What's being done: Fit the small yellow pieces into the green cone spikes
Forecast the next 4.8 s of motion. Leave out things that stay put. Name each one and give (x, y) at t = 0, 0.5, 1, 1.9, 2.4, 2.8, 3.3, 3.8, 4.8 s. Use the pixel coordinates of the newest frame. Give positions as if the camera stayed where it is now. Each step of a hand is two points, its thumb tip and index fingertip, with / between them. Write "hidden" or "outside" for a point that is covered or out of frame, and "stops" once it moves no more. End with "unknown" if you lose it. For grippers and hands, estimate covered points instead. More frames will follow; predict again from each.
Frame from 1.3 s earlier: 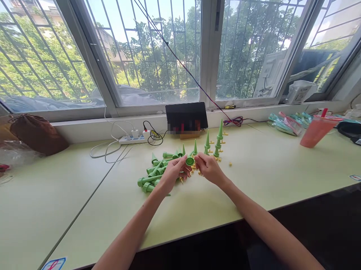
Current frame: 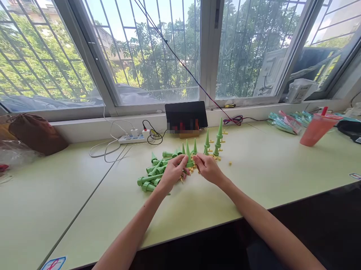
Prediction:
left hand: (191, 157)/(192, 159) (187, 154)/(185, 166) (187, 154)/(186, 167) (188, 155)/(188, 164) (187, 155)/(189, 164) (188, 156)/(189, 165) (188, 156)/(189, 165) (190, 157)/(190, 165) (190, 159)/(191, 162)

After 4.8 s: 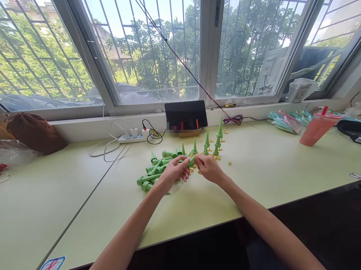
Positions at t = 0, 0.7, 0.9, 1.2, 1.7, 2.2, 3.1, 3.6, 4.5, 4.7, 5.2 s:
green cone spike: (191, 161) (193, 166) (195, 173) (193, 170) (186, 162) (188, 165) (187, 160) stops
left hand: (190, 159)/(191, 161) (194, 164)/(193, 159) (199, 168)/(197, 162) (196, 163)/(194, 162) (188, 156)/(185, 160) (190, 157)/(188, 156) (184, 151)/(185, 159) (185, 152)/(185, 163) (186, 152)/(187, 161) stops
right hand: (195, 158)/(200, 167) (193, 160)/(200, 167) (195, 159)/(199, 167) (194, 158)/(196, 166) (192, 161)/(190, 165) (194, 159)/(197, 167) stops

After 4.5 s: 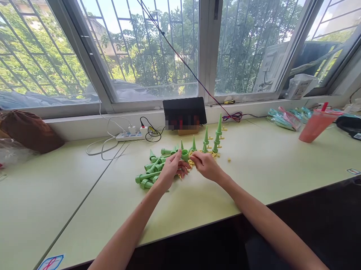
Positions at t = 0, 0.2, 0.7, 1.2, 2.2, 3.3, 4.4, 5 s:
left hand: (184, 150)/(185, 159) (184, 150)/(186, 159) (186, 152)/(188, 160) (187, 153)/(189, 157) (186, 151)/(191, 156) (187, 153)/(190, 157) (192, 157)/(191, 149) (186, 151)/(187, 154)

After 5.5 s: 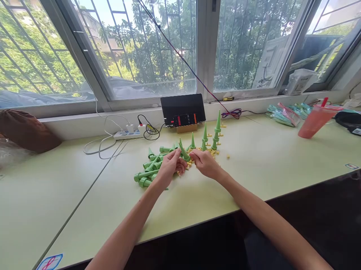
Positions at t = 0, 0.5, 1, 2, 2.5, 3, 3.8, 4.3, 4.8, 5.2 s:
left hand: (183, 149)/(185, 155) (186, 151)/(189, 152) (190, 156)/(188, 146) (181, 147)/(185, 163) (180, 148)/(186, 164) (184, 151)/(190, 161) (184, 149)/(185, 157) (193, 158)/(189, 161) (190, 155)/(190, 152) (183, 148)/(184, 158)

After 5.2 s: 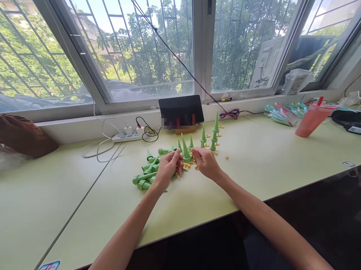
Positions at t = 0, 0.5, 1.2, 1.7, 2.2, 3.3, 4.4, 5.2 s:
green cone spike: (186, 152) (185, 152) (184, 156) (185, 156) (187, 159) (188, 163) (187, 164) (189, 163)
left hand: (182, 149)/(182, 160) (183, 151)/(184, 165) (185, 152)/(186, 164) (184, 153)/(187, 161) (186, 154)/(187, 159) (189, 158)/(185, 155) stops

